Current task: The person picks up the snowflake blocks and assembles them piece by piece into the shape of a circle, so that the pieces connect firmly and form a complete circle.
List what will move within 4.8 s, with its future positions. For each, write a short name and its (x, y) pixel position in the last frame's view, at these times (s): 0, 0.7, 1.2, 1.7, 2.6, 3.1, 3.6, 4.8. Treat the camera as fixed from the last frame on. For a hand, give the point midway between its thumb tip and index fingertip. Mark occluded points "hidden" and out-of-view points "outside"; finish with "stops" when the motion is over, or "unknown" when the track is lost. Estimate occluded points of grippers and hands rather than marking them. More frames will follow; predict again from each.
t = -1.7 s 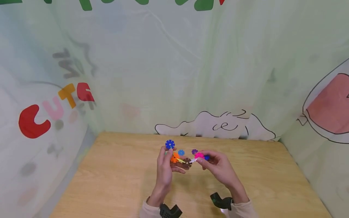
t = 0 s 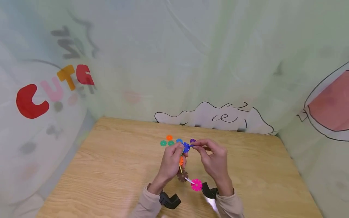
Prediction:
multicolored snowflake block chain: (181, 167) (181, 168) (177, 164) (176, 163) (177, 162) (175, 163) (175, 163) (173, 157)
dark blue snowflake block: (192, 145) (192, 146) (187, 141) (186, 141) (186, 139) (186, 141) (182, 143) (173, 138)
pink snowflake block: (201, 142) (201, 142) (201, 142) (200, 146) (195, 138) (194, 138) (189, 140) (177, 133)
left hand: (193, 150) (194, 152) (188, 148) (187, 147) (188, 146) (189, 146) (187, 146) (180, 140)
right hand: (202, 145) (201, 145) (215, 136) (206, 147) (204, 136) (202, 138) (198, 140) (199, 148)

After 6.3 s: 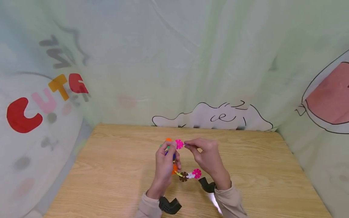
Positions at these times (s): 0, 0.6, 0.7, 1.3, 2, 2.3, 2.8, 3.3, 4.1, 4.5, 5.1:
purple snowflake block: (185, 144) (186, 145) (186, 145) (185, 146) (184, 144) (184, 143) (186, 143) (198, 139) (186, 145) stops
right hand: (194, 144) (195, 145) (195, 145) (195, 144) (192, 144) (194, 143) (193, 143) (201, 141) (195, 145) stops

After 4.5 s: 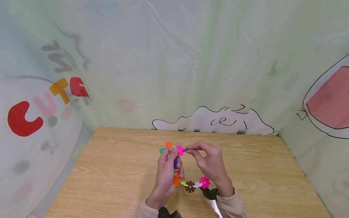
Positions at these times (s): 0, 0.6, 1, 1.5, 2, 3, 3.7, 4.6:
multicolored snowflake block chain: (177, 179) (176, 177) (173, 174) (171, 176) (173, 177) (170, 176) (167, 176) (167, 177)
dark blue snowflake block: (176, 162) (174, 160) (170, 158) (169, 158) (169, 160) (167, 158) stops
pink snowflake block: (180, 151) (179, 150) (175, 148) (173, 150) stops
purple snowflake block: (188, 150) (185, 150) (182, 148) (180, 148) (180, 149) (179, 146) (179, 148) (179, 149)
light blue snowflake block: (181, 148) (181, 148) (181, 148) (181, 156) (188, 154) (186, 145) (186, 148) (187, 149)
left hand: (185, 152) (184, 151) (180, 149) stops
right hand: (195, 150) (194, 148) (193, 144) (190, 157) (196, 154) (196, 144) (194, 147) (195, 147)

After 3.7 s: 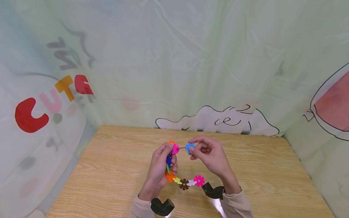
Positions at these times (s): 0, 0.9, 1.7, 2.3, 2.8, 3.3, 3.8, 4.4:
multicolored snowflake block chain: (170, 176) (170, 176) (171, 177) (168, 177) (162, 172) stops
dark blue snowflake block: (169, 157) (169, 158) (170, 161) (166, 159) (159, 154) (156, 153) (158, 152) (164, 151)
pink snowflake block: (174, 149) (175, 149) (176, 151) (172, 150) (164, 147) (160, 145) (162, 145) (170, 145)
purple snowflake block: (183, 148) (183, 149) (182, 150) (178, 149) (169, 144) (166, 142) (168, 142) (177, 145)
light blue snowflake block: (190, 148) (191, 149) (189, 150) (183, 149) (174, 143) (171, 139) (172, 140) (181, 145)
green snowflake block: hidden hidden hidden hidden (173, 150) (180, 152) (187, 154) hidden
left hand: (182, 148) (182, 148) (183, 149) (179, 149) (170, 145) (168, 144) (168, 147) (174, 147)
right hand: (198, 147) (199, 147) (196, 149) (193, 147) (189, 146) (183, 154) (194, 151) (192, 142)

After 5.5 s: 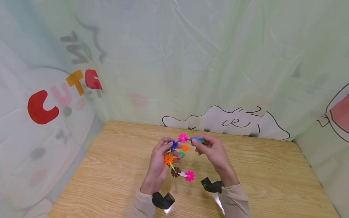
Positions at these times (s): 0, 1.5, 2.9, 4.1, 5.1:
multicolored snowflake block chain: (169, 160) (168, 164) (169, 168) (172, 172) (173, 174)
dark blue snowflake block: (177, 142) (177, 146) (172, 150) (171, 155) (169, 159)
pink snowflake block: (183, 138) (183, 142) (178, 143) (177, 147) (173, 152)
purple snowflake block: (189, 139) (189, 144) (185, 144) (182, 144) (179, 147)
light blue snowflake block: (196, 141) (195, 146) (191, 145) (188, 144) (185, 146)
green snowflake block: (202, 141) (202, 145) (199, 144) (197, 144) (193, 147)
left hand: (181, 142) (184, 143) (182, 146) (189, 142) (187, 145)

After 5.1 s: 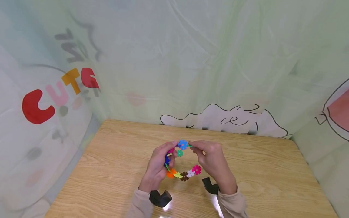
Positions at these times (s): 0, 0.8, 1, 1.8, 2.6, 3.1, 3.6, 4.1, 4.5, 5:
light blue snowflake block: (183, 145) (185, 146) (186, 146) (181, 143) (183, 145) (180, 143) (182, 143) (184, 144) (175, 142) (176, 141)
green snowflake block: (190, 145) (194, 146) (195, 146) (194, 146) (188, 148) (187, 145) (188, 144) (189, 145) (182, 143) (183, 142)
right hand: (198, 145) (203, 146) (203, 146) (201, 146) (197, 148) (197, 146) (198, 146) (199, 146) (198, 141) (190, 149)

